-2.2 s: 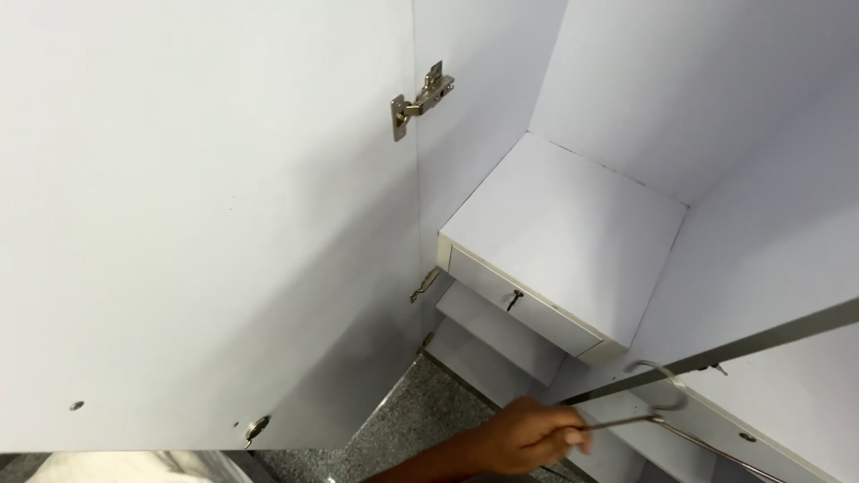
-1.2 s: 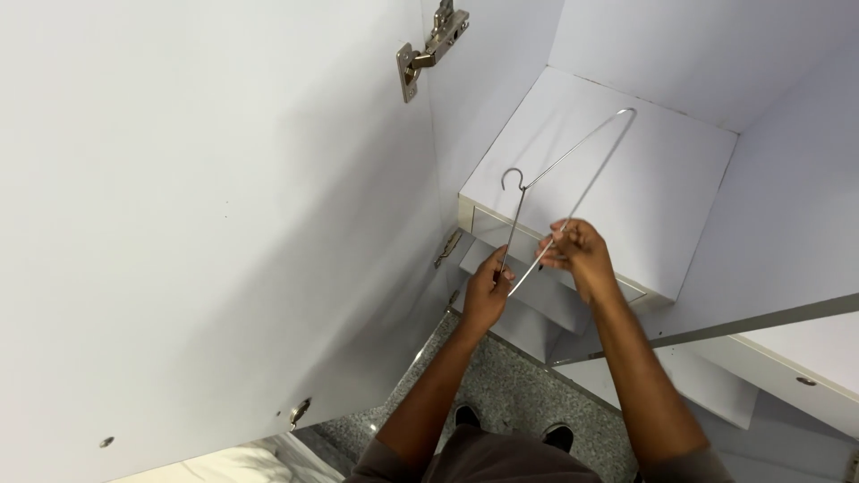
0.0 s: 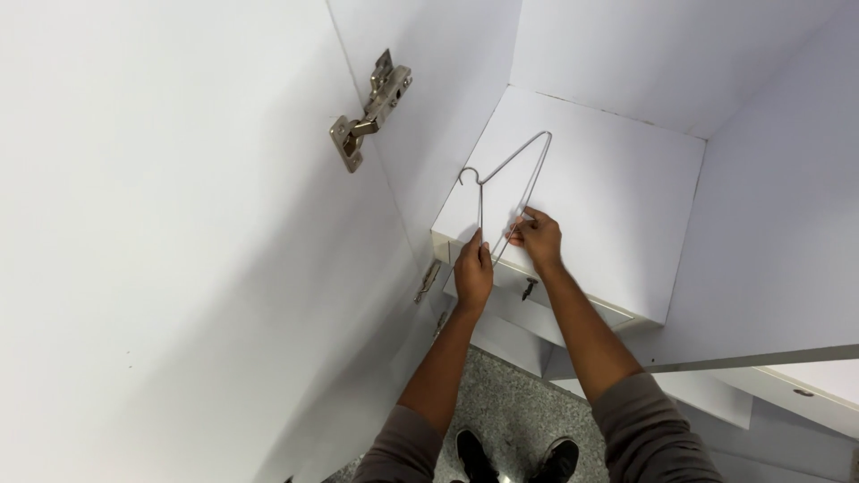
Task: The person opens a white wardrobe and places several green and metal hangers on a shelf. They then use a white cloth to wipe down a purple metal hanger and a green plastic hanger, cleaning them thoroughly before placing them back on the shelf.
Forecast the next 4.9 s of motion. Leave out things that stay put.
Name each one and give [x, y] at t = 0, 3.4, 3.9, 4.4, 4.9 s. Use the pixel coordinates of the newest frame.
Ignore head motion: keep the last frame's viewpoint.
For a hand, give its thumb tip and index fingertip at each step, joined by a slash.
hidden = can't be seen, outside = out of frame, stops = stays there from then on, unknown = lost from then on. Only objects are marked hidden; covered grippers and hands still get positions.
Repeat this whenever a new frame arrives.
silver wire hanger: [506, 192] [492, 177] stops
green plastic hanger: hidden hidden hidden outside [639, 453]

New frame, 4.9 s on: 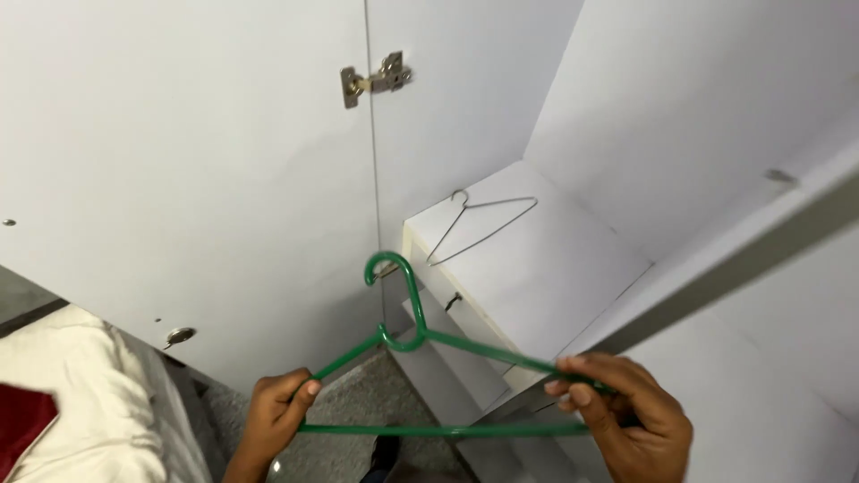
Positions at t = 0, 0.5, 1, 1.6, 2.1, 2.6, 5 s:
green plastic hanger: [436, 382] [477, 264] [505, 244] [505, 235] [500, 236] [501, 234] [470, 204]
left hand: [319, 379]/[309, 402] [392, 303]/[393, 319] [451, 266]/[452, 268] [469, 286]/[462, 256] [465, 288]/[457, 260] [464, 292]/[457, 255] [477, 383]/[473, 384]
right hand: [584, 383]/[579, 360] [478, 280]/[523, 256] [497, 270]/[544, 269] [509, 262]/[540, 256] [503, 260]/[531, 260] [501, 263]/[524, 265] unknown

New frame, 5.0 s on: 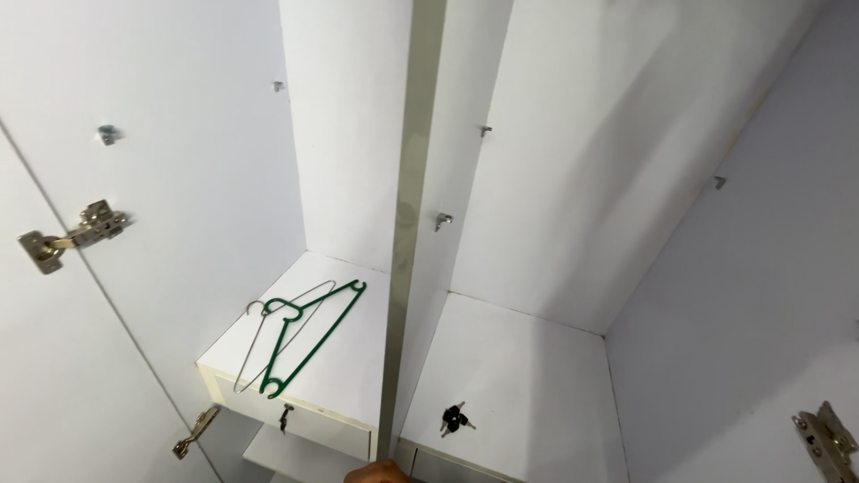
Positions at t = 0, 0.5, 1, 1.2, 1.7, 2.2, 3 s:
green plastic hanger: hidden hidden [428, 473] [353, 473] [275, 357] [352, 306] [366, 308]
left hand: [396, 473]/[394, 476] [360, 446]/[355, 426] outside outside [199, 444]/[211, 452] [304, 352]/[307, 351] [329, 353]/[330, 331]

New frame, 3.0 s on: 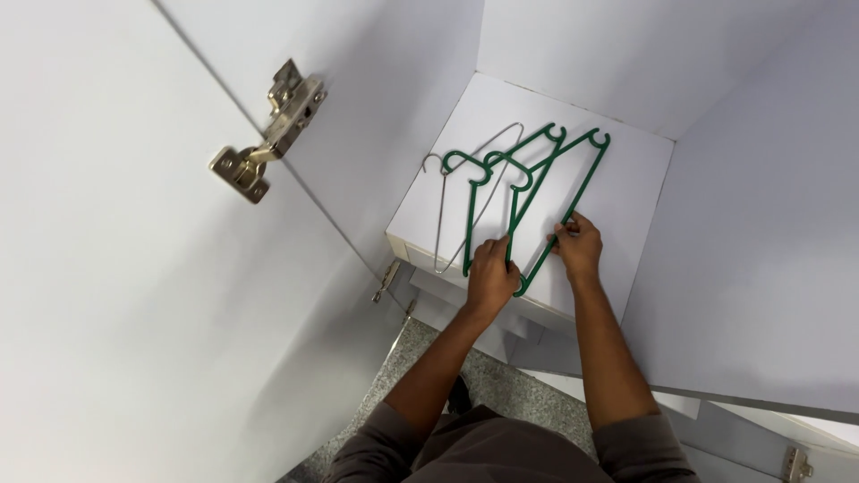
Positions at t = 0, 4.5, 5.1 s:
green plastic hanger: [550, 204] [509, 190] [509, 190]
purple metal hanger: hidden [617, 368] [523, 232]
white cloth: hidden [398, 476] [423, 387]
left hand: [508, 265]/[507, 236] [388, 427]/[411, 431] [410, 332]/[422, 343]
right hand: [557, 224]/[568, 211] outside [478, 326]/[473, 287]

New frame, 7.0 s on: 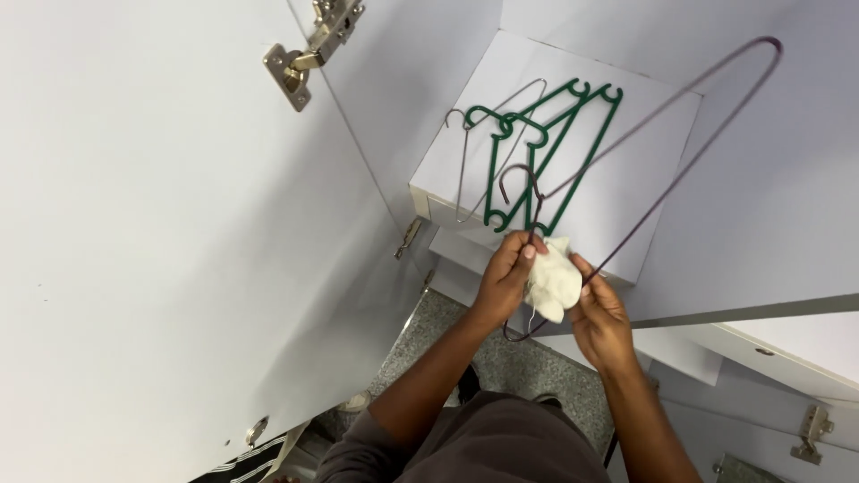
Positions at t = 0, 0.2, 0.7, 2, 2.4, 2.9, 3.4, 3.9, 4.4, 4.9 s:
purple metal hanger: [604, 204] [623, 234] [601, 235] [595, 278] [585, 261] [582, 266] [580, 267] [579, 273] stops
white cloth: [552, 279] [546, 302] [613, 280] [597, 307] [599, 267] [590, 273] [587, 271] [592, 271] [592, 269] [626, 257]
left hand: [529, 246]/[540, 251] [527, 266]/[538, 272] [516, 296]/[528, 298] [550, 314]/[546, 305] [551, 303]/[552, 278] [545, 300]/[545, 270] [531, 288]/[530, 286] [542, 300]/[540, 291] stops
right hand: [581, 288]/[575, 259] [558, 322]/[554, 275] [633, 305]/[632, 294] [609, 307]/[619, 294] [587, 294]/[576, 278] [559, 289]/[563, 279] [551, 304]/[566, 279] [569, 299]/[582, 280] [571, 298]/[584, 278] [605, 282]/[617, 266]

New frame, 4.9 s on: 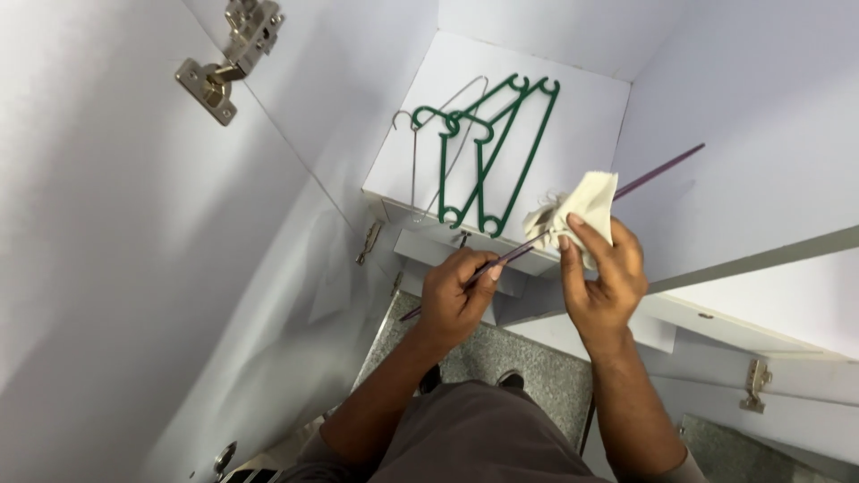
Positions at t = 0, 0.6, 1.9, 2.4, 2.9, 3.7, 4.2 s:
purple metal hanger: [537, 241] [527, 242] [517, 252] [497, 265] [504, 260] stops
white cloth: [576, 216] [548, 222] [580, 211] [580, 223] [602, 203] [638, 198] [621, 203]
left hand: [498, 269]/[498, 260] [499, 275]/[494, 261] [485, 287]/[483, 272] [471, 294]/[470, 282] [467, 287]/[467, 279] [463, 283]/[465, 274] [458, 279]/[459, 273]
right hand: [559, 243]/[569, 225] [538, 250]/[544, 235] [564, 243]/[572, 225] [567, 256]/[583, 222] [591, 237]/[590, 215] [636, 214]/[654, 191] [647, 205]/[650, 182]

